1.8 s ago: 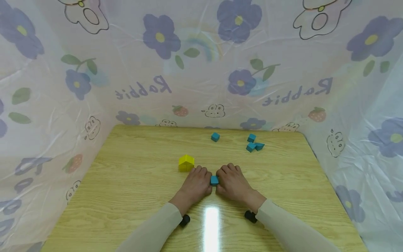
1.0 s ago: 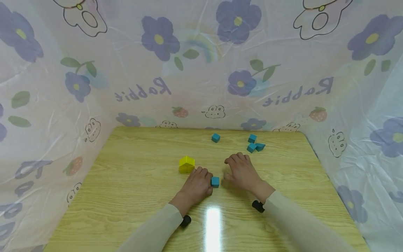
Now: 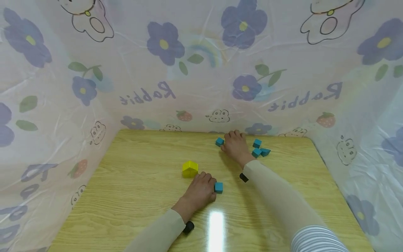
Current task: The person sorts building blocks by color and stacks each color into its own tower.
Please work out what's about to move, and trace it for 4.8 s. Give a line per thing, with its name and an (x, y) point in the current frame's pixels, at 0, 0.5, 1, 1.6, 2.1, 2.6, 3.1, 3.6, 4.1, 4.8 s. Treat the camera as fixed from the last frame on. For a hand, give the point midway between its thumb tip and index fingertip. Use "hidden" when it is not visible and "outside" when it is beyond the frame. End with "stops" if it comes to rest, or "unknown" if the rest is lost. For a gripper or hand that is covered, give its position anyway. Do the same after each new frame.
blue cube block: (220, 142) (219, 142) (227, 146) (233, 162) (237, 168) (232, 183) (228, 187) stops
right hand: (228, 143) (225, 144) (233, 148) (239, 162) (243, 169) (238, 184) (234, 189) (232, 189) (232, 189) (235, 176)

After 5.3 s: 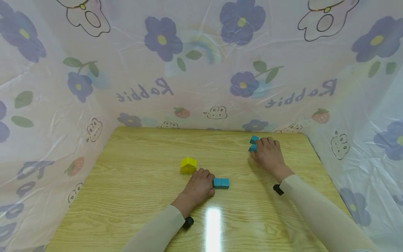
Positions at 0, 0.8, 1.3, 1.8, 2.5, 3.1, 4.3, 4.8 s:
blue cube block: (253, 148) (253, 149) (250, 150) (249, 150) (233, 165) (219, 180) stops
right hand: (258, 149) (259, 151) (258, 152) (256, 152) (239, 167) (225, 181) stops

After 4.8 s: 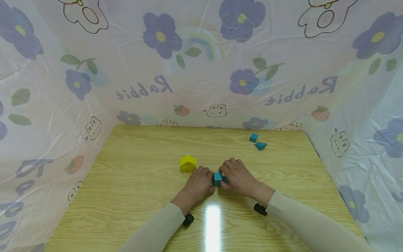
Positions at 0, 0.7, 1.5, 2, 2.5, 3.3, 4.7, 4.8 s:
blue cube block: (254, 138) (254, 138) (253, 138) (253, 138) (251, 139) (248, 143) (229, 173) (228, 174)
right hand: (223, 178) (240, 148) (260, 138) (259, 142) (257, 141) (254, 145) (234, 174) (233, 176)

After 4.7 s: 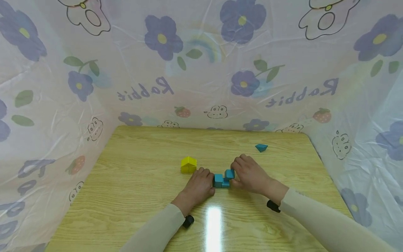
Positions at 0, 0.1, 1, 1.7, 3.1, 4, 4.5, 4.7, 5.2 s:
blue triangular block: (261, 148) (261, 148) (261, 148) (261, 148) (261, 147) (257, 149) (255, 152) (254, 154) (253, 157)
right hand: (235, 176) (234, 178) (232, 181) (231, 181) (268, 149) (264, 152) (263, 157) (262, 157) (260, 159)

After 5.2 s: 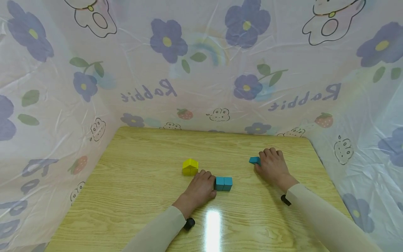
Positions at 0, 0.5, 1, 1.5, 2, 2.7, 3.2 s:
blue triangular block: (255, 160) (248, 160) (236, 163) (226, 172) (223, 178) stops
right hand: (261, 162) (254, 162) (243, 165) (232, 174) (229, 180) stops

